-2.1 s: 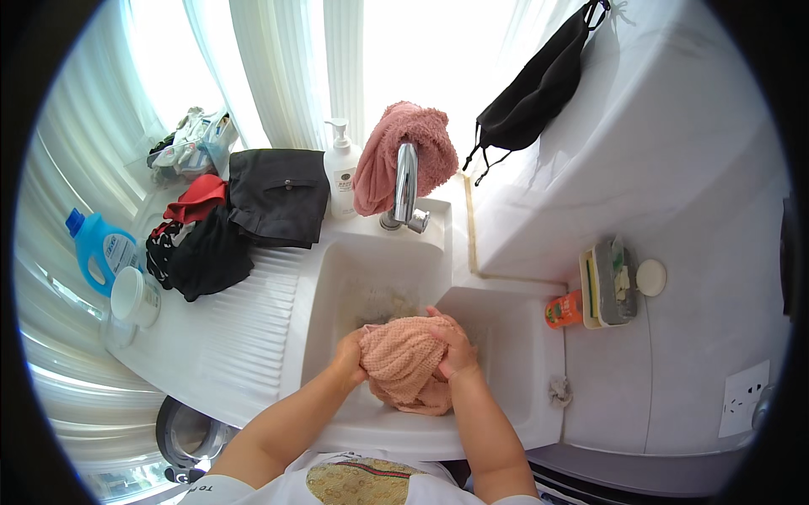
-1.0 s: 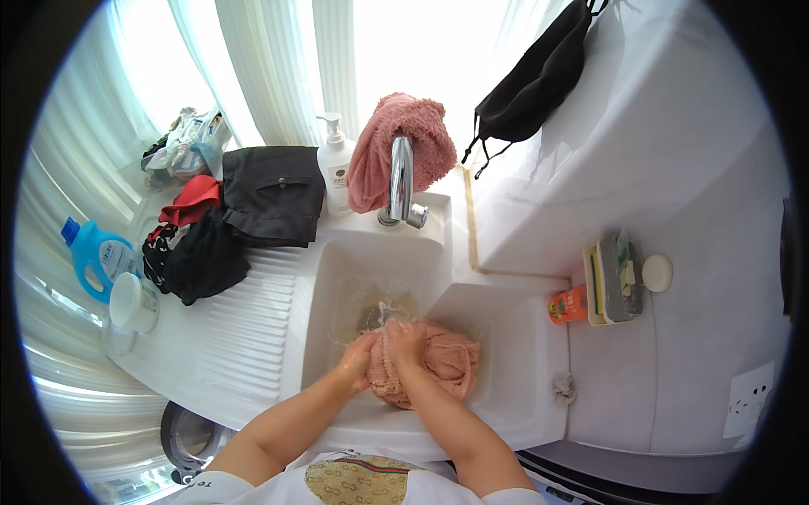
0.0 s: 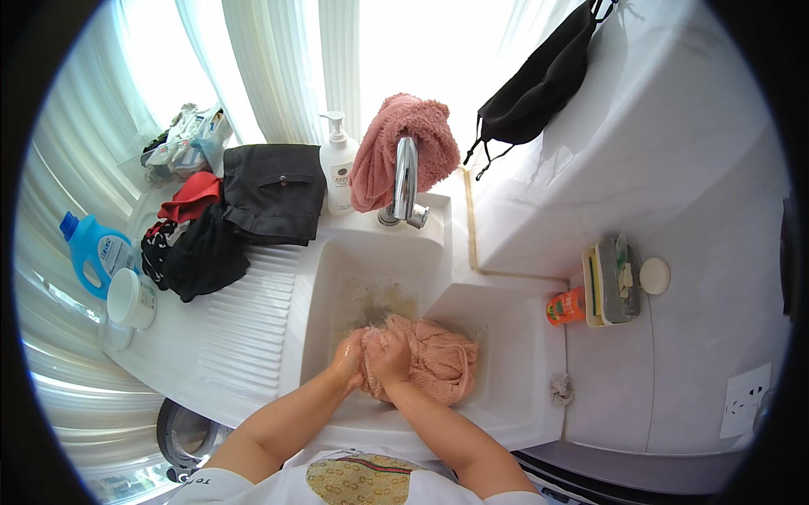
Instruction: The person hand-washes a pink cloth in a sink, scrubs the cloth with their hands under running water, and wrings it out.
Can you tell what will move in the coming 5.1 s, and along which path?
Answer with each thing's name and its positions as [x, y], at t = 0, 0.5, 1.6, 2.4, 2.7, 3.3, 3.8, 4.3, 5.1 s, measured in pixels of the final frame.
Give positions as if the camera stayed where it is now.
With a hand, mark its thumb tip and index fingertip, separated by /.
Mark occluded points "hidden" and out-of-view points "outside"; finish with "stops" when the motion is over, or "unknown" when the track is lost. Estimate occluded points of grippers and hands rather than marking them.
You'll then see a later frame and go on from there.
peach-pink textured cloth: [425, 360] [418, 353] [400, 359] [415, 350] [410, 350] [414, 349] [395, 355] [403, 370] [397, 371]
left hand: [368, 329]/[382, 332] [373, 314]/[359, 298] [367, 385]/[363, 361] [365, 316]/[380, 320] [363, 322]/[378, 332] [373, 332]/[386, 337] [367, 384]/[357, 381] [371, 352]/[368, 343] [356, 383]/[356, 369]
right hand: [372, 338]/[379, 337] [363, 365]/[361, 356] [439, 384]/[440, 360] [380, 341]/[385, 338] [365, 345]/[369, 346] [366, 350]/[374, 349] [443, 364]/[452, 363] [443, 356]/[446, 351] [433, 382]/[429, 369]

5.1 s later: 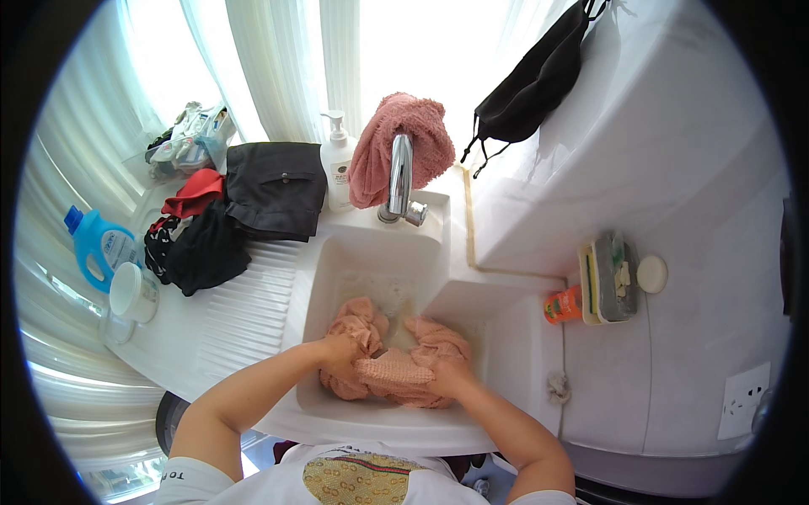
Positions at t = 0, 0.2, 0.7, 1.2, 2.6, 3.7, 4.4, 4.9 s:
peach-pink textured cloth: [396, 367] [395, 357] [394, 346] [413, 351] [412, 356] [398, 359] [385, 344] [407, 352]
left hand: [355, 378]/[355, 365] [359, 352]/[373, 339] [366, 309]/[382, 317] [355, 310]/[385, 320] [372, 324]/[382, 329] [377, 363]/[377, 345] [369, 311]/[382, 311] [371, 326]/[385, 327]
right hand: [432, 379]/[428, 366] [446, 362]/[434, 357] [413, 332]/[403, 327] [371, 341]/[373, 341] [373, 334]/[375, 337] [414, 388]/[404, 354] [403, 355]/[403, 336] [364, 337]/[375, 332]

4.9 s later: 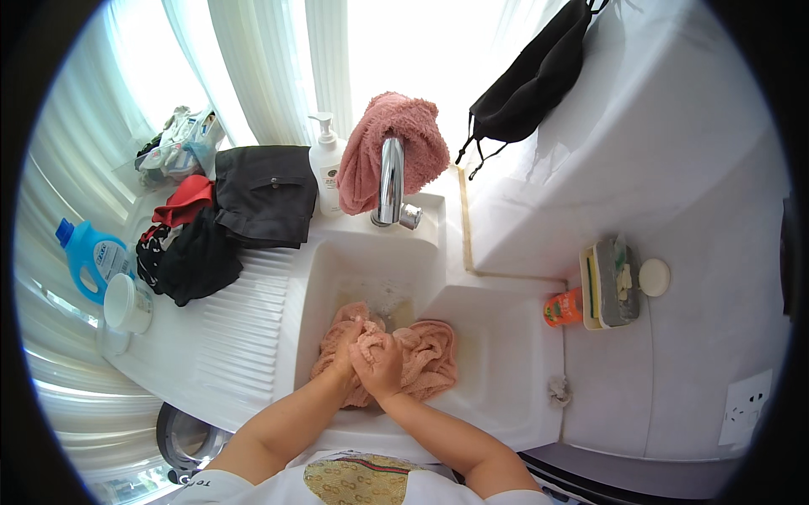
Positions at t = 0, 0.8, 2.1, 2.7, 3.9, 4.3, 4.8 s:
peach-pink textured cloth: [407, 357] [376, 359] [387, 365] [364, 351] [380, 356] [381, 358] [363, 352]
left hand: [369, 331]/[383, 332] [371, 332]/[384, 336] [381, 389]/[389, 370] [370, 321]/[383, 329] [378, 328]/[386, 335] [379, 329]/[388, 334] [379, 332]/[393, 335]
right hand: [363, 343]/[374, 337] [381, 331]/[387, 332] [410, 376]/[407, 347] [380, 346]/[383, 336] [388, 333]/[397, 329] [390, 334]/[390, 332] [373, 342]/[382, 337]

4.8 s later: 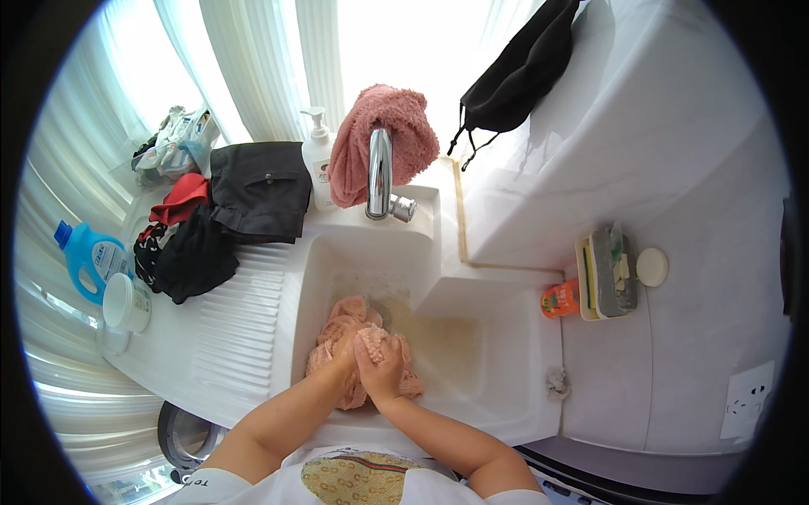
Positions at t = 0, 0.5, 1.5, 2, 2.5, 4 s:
peach-pink textured cloth: [359, 346] [387, 357] [380, 363] [366, 350] [368, 342] [379, 365]
left hand: [374, 325]/[389, 328] [371, 356]/[359, 336] [344, 374]/[345, 362] [336, 307]/[357, 303] [353, 313]/[375, 318] [404, 353]/[396, 345]
right hand: [368, 336]/[377, 331] [447, 343]/[457, 323] [406, 394]/[412, 368] [391, 345]/[390, 346] [362, 344]/[373, 336] [400, 360]/[402, 341]

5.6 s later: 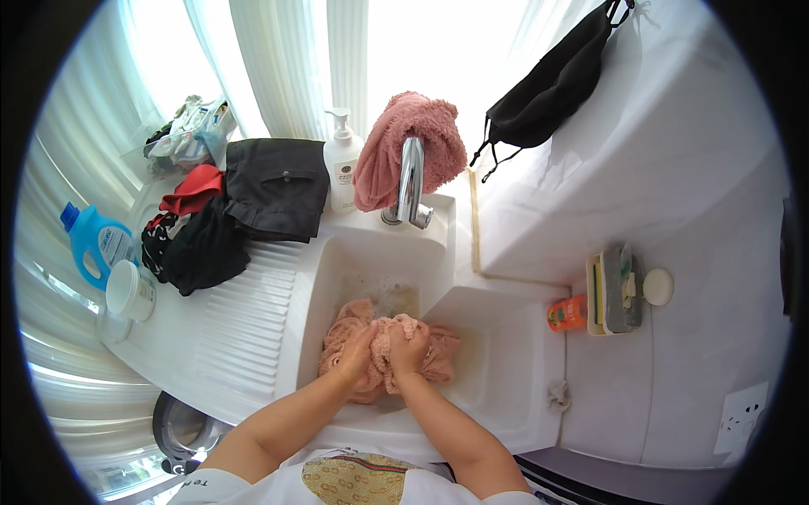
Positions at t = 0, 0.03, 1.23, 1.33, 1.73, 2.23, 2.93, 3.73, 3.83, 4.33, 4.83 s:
peach-pink textured cloth: [383, 351] [380, 351] [387, 357] [387, 358] [409, 362] [408, 355] [384, 355] [406, 358] [399, 357] [411, 354] [389, 360]
left hand: [371, 323]/[384, 326] [370, 322]/[382, 327] [395, 341]/[390, 326] [390, 352]/[395, 327] [370, 370]/[373, 355] [382, 373]/[377, 339] [348, 311]/[362, 312] [367, 322]/[379, 329] [369, 327]/[380, 334] [379, 331]/[389, 339] [399, 330]/[390, 334]
right hand: [397, 325]/[404, 322] [390, 330]/[397, 325] [398, 356]/[401, 319] [398, 367]/[398, 335] [454, 361]/[451, 346] [461, 339]/[468, 320] [418, 347]/[418, 329] [367, 345]/[372, 343] [376, 341]/[379, 341] [379, 338]/[384, 334] [400, 347]/[408, 310]

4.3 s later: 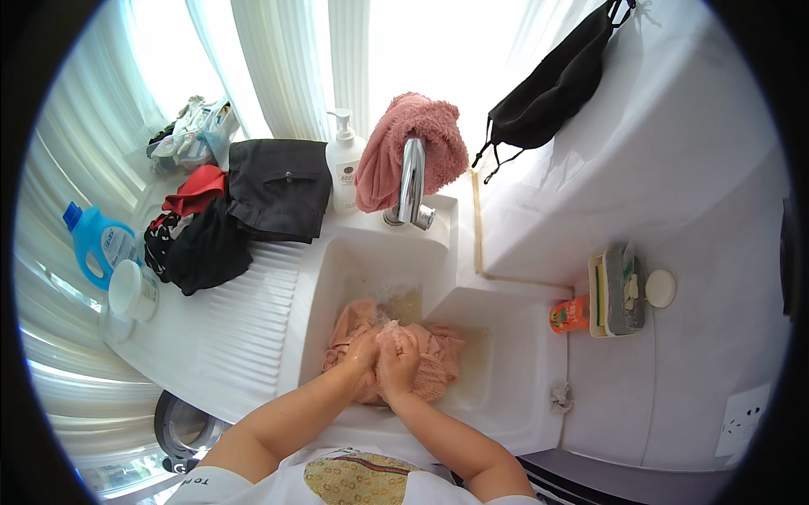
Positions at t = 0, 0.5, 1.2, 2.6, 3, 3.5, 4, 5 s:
peach-pink textured cloth: [412, 355] [390, 360] [400, 348] [395, 351] [394, 360] [399, 360] [391, 351] [397, 360]
left hand: [381, 331]/[390, 339] [400, 331]/[392, 335] [349, 320]/[372, 308] [387, 324]/[397, 330] [390, 327]/[388, 336] [393, 370]/[398, 348] [360, 311]/[368, 303] [389, 324]/[400, 333]
right hand: [381, 338]/[386, 335] [402, 348]/[410, 310] [467, 343]/[446, 315] [397, 329]/[399, 328] [405, 320]/[417, 309] [411, 355]/[406, 345] [405, 338]/[399, 329] [402, 316]/[411, 315]

